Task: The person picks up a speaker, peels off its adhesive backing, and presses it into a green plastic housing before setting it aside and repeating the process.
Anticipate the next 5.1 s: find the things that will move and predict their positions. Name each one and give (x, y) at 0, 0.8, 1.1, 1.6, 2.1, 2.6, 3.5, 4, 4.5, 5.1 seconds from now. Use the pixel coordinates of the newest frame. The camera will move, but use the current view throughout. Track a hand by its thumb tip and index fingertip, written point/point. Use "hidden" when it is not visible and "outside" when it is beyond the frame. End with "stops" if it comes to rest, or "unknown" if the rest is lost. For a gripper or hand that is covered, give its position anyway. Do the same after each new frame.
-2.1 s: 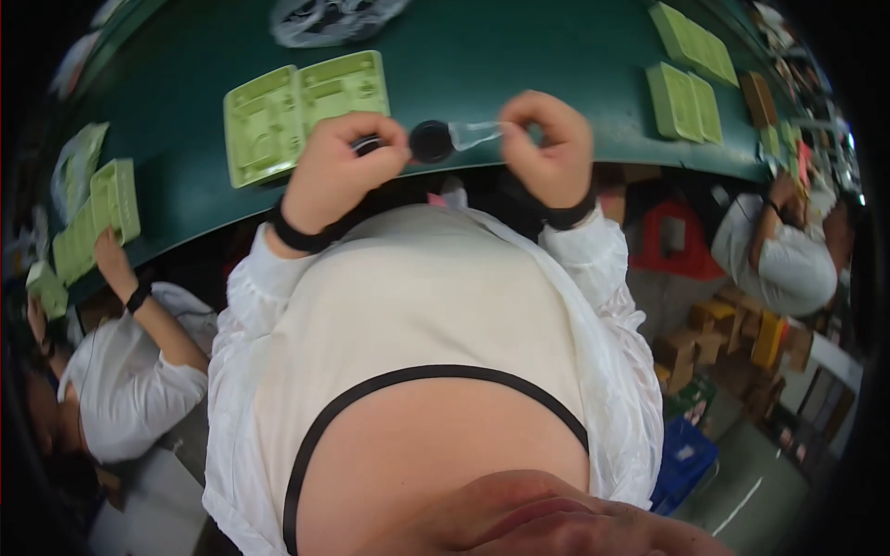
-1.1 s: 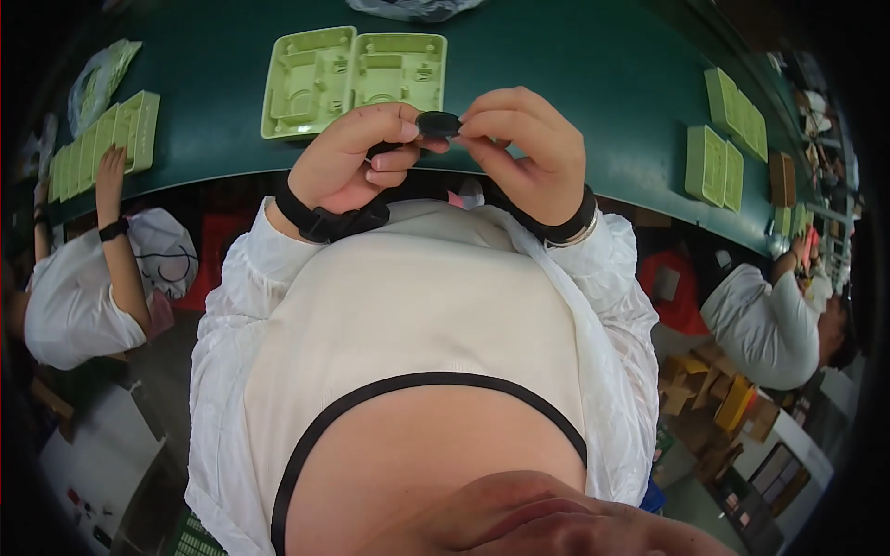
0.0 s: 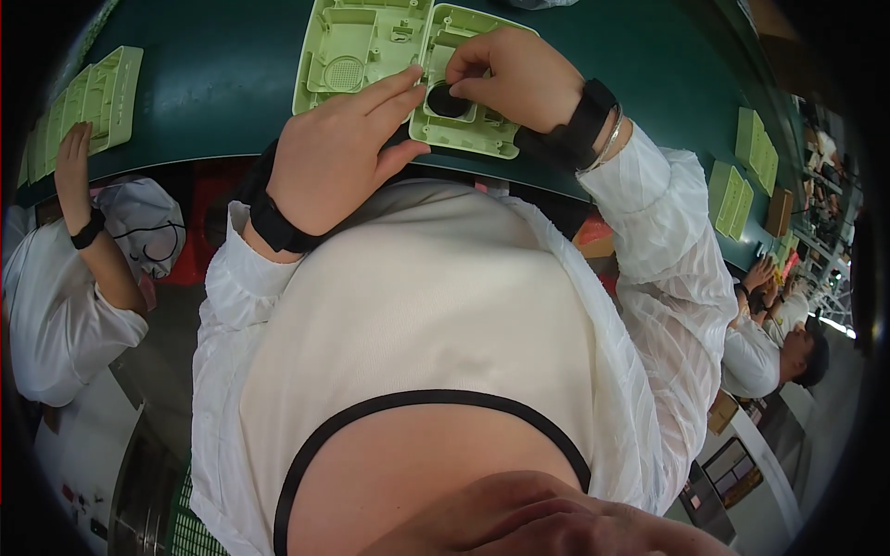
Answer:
green plastic housing: (474, 81) (480, 90) (479, 91) (480, 93) (481, 95) (480, 92) (487, 93) (546, 98) (700, 188) (727, 193)
green plastic housing: (362, 50) (362, 50) (362, 50) (362, 50) (362, 50) (362, 50) (362, 50) (396, 56) (377, 52) (588, 122)
round black speaker disc: (448, 99) (453, 101) (453, 101) (454, 101) (455, 102) (451, 101) (454, 99) (512, 117) (689, 199) hidden
left hand: (417, 146)/(417, 94) (423, 149)/(424, 100) (423, 148)/(423, 99) (421, 148)/(424, 99) (423, 149)/(429, 99) (420, 147)/(431, 96) (432, 150)/(437, 106) (414, 149)/(429, 94) (333, 119)/(346, 85) (522, 157)/(540, 131)
right hand: (459, 89)/(459, 79) (472, 86)/(461, 83) (476, 88)/(466, 88) (475, 89)/(466, 93) (485, 97)/(481, 85) (452, 153)/(452, 93) (470, 150)/(466, 106) (519, 173)/(513, 145) (680, 218)/(690, 198) (723, 220)/(728, 201)

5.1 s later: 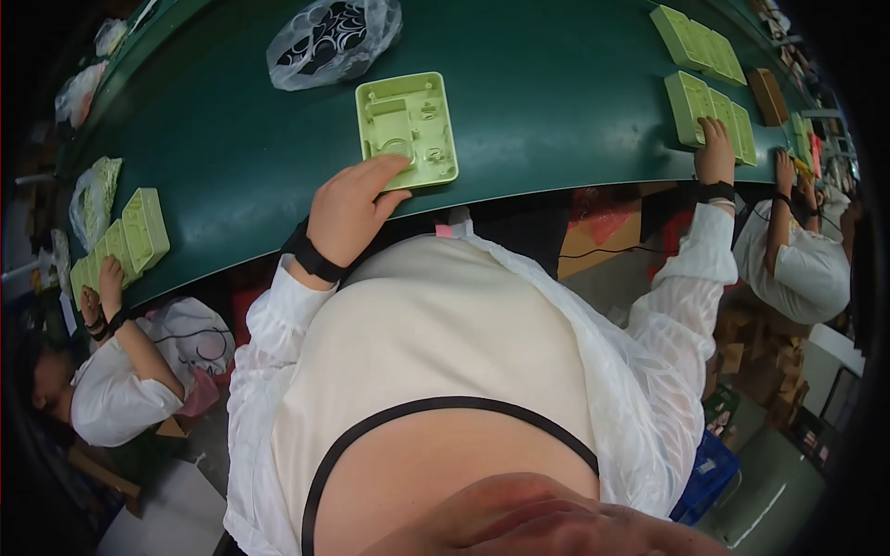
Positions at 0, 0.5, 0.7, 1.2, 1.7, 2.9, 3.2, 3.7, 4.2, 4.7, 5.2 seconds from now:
green plastic housing: (406, 132) (376, 133) stops
round black speaker disc: hidden (363, 169) (366, 174) (396, 141) (378, 135) (375, 159) (381, 163) (385, 188) (378, 176) (401, 174) (409, 149)
stack of black speaker discs: hidden (364, 180) (365, 186) (341, 162) (334, 165) (352, 180) (357, 181) (338, 185) (332, 177) (356, 205) hidden
left hand: (404, 190)/(404, 162) (345, 162)/(388, 133) (336, 162)/(385, 138) (365, 154)/(382, 144) (367, 152)/(374, 148) (380, 170)/(377, 168) (384, 173)/(381, 172) (363, 197)/(369, 193) (348, 183)/(348, 180) (374, 179)/(380, 183) (386, 193)/(368, 144)
right hand: (704, 140)/(696, 116) (389, 167)/(360, 142) (383, 171)/(356, 151) (407, 140)/(409, 126) (396, 157)/(385, 139) (401, 163)/(397, 155) (403, 169)/(401, 158) (569, 208)/(570, 205) (607, 198)/(604, 197) (432, 183)/(424, 166) (418, 141)/(417, 133)

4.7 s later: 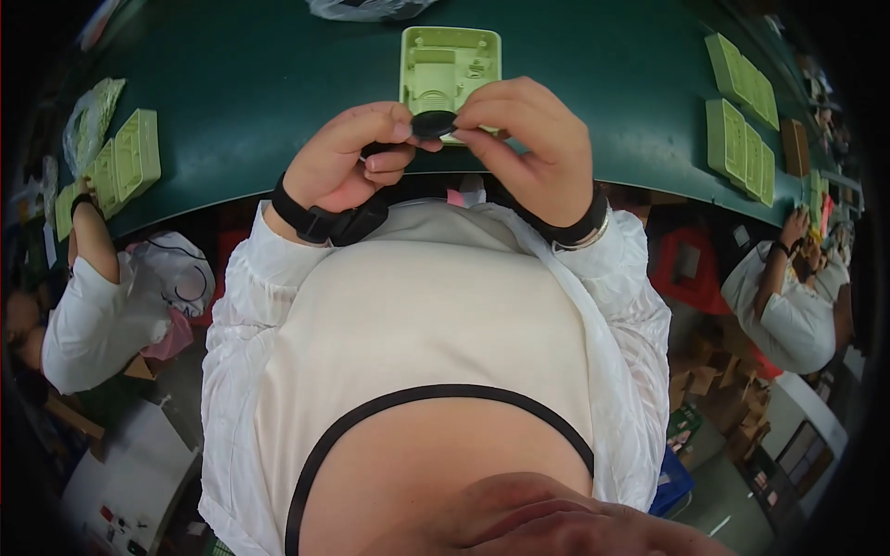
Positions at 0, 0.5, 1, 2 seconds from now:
green plastic housing: (451, 83) (447, 85) (453, 88) (369, 117)
round black speaker disc: (434, 124) (438, 103) (438, 110) (367, 136)
left hand: (402, 124)/(407, 130) (407, 143)/(397, 88) (415, 150)/(410, 91) (338, 182)/(329, 126)
right hand: (466, 140)/(464, 120) (451, 96)/(450, 88) (448, 100)/(447, 93) (383, 127)/(378, 118)

